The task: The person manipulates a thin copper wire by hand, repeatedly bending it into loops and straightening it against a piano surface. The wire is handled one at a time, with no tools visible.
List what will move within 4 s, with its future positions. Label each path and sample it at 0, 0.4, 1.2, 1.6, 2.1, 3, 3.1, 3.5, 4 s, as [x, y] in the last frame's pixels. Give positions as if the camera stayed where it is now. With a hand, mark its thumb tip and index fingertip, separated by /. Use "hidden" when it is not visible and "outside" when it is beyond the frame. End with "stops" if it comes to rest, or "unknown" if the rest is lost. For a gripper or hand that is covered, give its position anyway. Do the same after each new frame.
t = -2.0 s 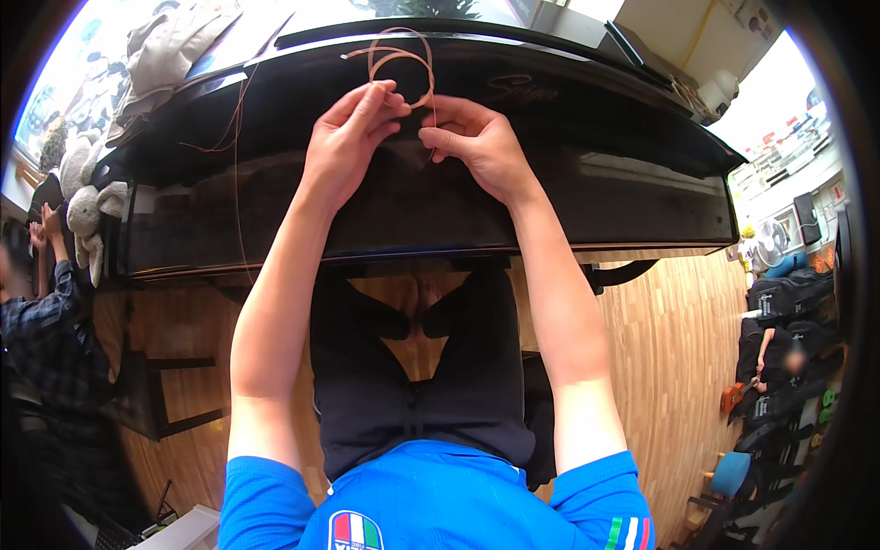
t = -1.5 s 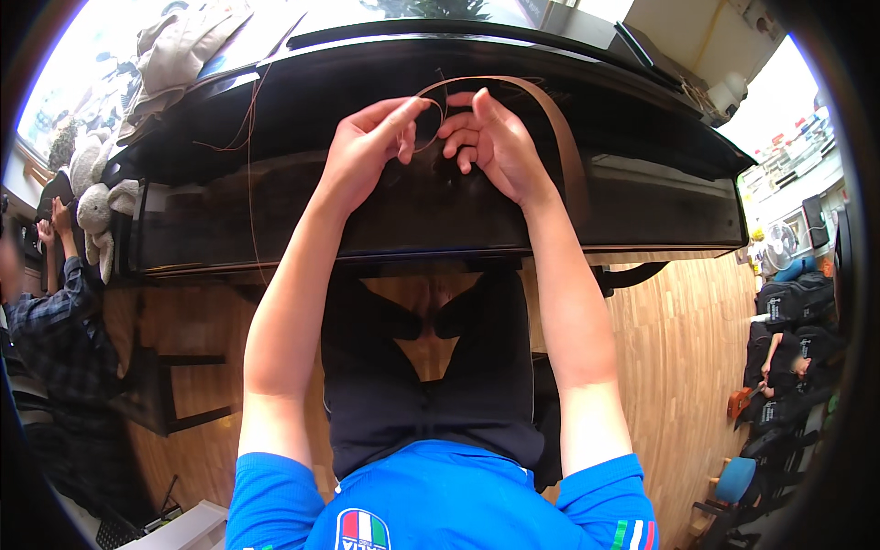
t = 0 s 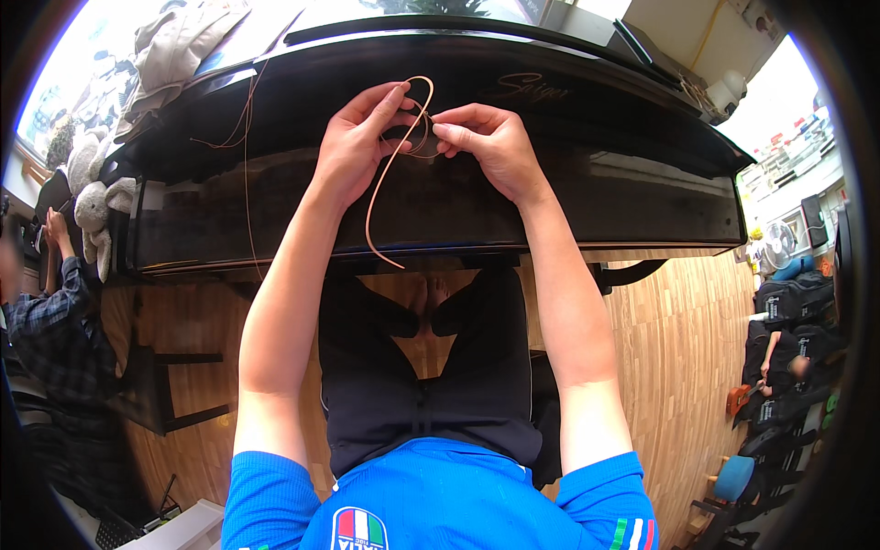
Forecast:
single thin copper wire: [424, 110] [431, 109] [427, 130] [433, 146] [454, 125] [419, 218] [436, 222] [427, 298] [461, 430]
left hand: [395, 93]/[407, 86] [411, 104]/[423, 97] [406, 98]/[416, 90] [396, 91]/[422, 92] [433, 140]/[448, 153] [419, 143]/[443, 166] [413, 137]/[441, 173] [464, 207]/[481, 244] [496, 302]/[504, 319]
right hand: [443, 129]/[435, 122] [439, 127]/[430, 112] [448, 119]/[433, 104] [455, 135]/[438, 101] [484, 125]/[471, 86] [587, 134]/[565, 171] [619, 152]/[589, 188] [542, 344]/[518, 324] [519, 293]/[433, 277]

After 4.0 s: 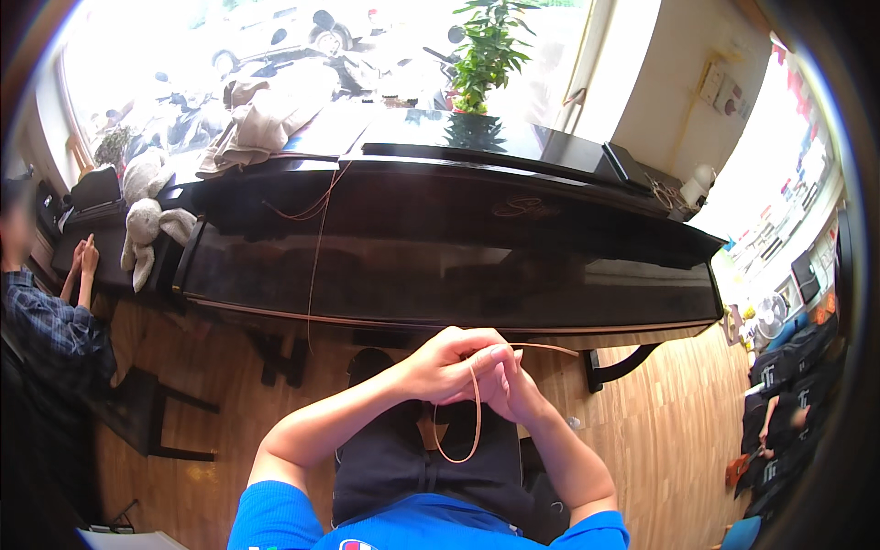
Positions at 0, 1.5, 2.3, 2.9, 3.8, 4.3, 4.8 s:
single thin copper wire: [470, 454] [349, 326] [243, 153] [337, 217] [382, 252] hidden hidden
bunch of thin copper wires: [325, 210] [325, 210] [325, 210] [325, 210] [324, 200] [340, 177] [492, 75]
left hand: [502, 351]/[506, 367] [133, 317]/[147, 330] [131, 329]/[152, 338] [268, 288]/[273, 282] [370, 134]/[356, 144] [370, 78]/[375, 89] outside
right hand: [517, 349]/[454, 343] [589, 330]/[586, 325] [402, 9]/[402, 11] [398, 97]/[399, 94] [385, 111]/[383, 109] [379, 95]/[388, 87] outside

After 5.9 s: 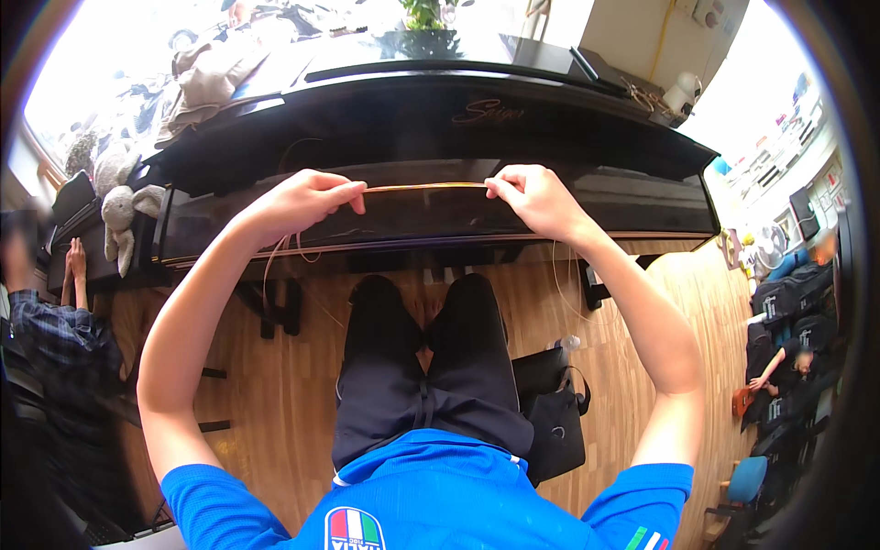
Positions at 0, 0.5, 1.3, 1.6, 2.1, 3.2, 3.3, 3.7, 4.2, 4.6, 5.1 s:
bunch of thin copper wires: [425, 186] [416, 191] [404, 172] [401, 156] [403, 155] [403, 154] [403, 155] [405, 154] [410, 153] stops
left hand: [366, 187]/[354, 214] [340, 191]/[314, 217] [306, 164]/[289, 200] [304, 152]/[289, 183] [291, 152]/[283, 185] [282, 156]/[277, 189] stops
right hand: [493, 183]/[498, 194] [496, 179]/[517, 204] [524, 149]/[546, 178] [518, 139]/[532, 163] [534, 145]/[544, 168] [540, 143]/[549, 168] stops

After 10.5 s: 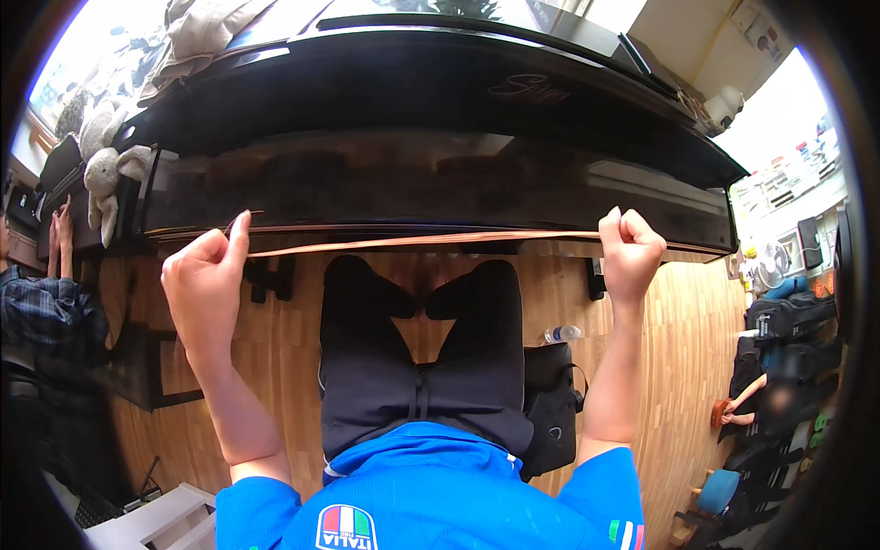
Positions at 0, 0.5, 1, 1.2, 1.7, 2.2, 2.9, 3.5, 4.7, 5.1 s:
bunch of thin copper wires: [426, 239] [424, 160] [423, 295] [437, 346] [423, 170] [425, 144] [430, 126] [432, 138] [439, 134] [442, 133]
left hand: [241, 217]/[218, 269] [284, 139]/[262, 177] [271, 302]/[236, 333] [313, 365]/[272, 387] [293, 150]/[258, 189] [287, 126]/[268, 161] [268, 106]/[260, 146] [281, 121]/[267, 158] [263, 118]/[257, 161] [260, 118]/[252, 163]
right hand: [610, 209]/[623, 243] [577, 157]/[589, 180] [592, 223]/[612, 249] [593, 253]/[614, 277] [587, 166]/[604, 189] [573, 138]/[582, 160] [588, 136]/[598, 166] [582, 135]/[594, 165] [589, 136]/[599, 167] [590, 135]/[599, 167]

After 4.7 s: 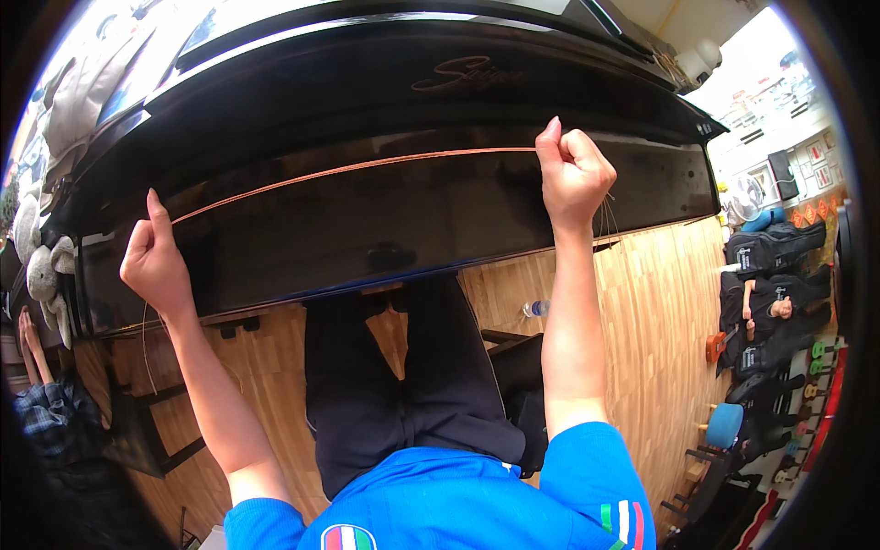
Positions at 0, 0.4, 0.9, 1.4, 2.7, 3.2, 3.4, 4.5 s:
bunch of thin copper wires: [353, 166] [356, 165] [360, 162] [342, 144] [361, 154] [363, 162] stops
left hand: [153, 195]/[164, 244] [151, 195]/[159, 248] [148, 194]/[161, 240] [140, 195]/[149, 216] [137, 203]/[148, 243] [141, 205]/[151, 246] [137, 205]/[153, 248] [145, 199]/[159, 248]
right hand: [552, 124]/[568, 164] [554, 123]/[568, 163] [552, 123]/[558, 155] [552, 118]/[553, 144] [561, 123]/[563, 155] [566, 122]/[568, 156] [570, 126]/[573, 160] [570, 125]/[575, 163]

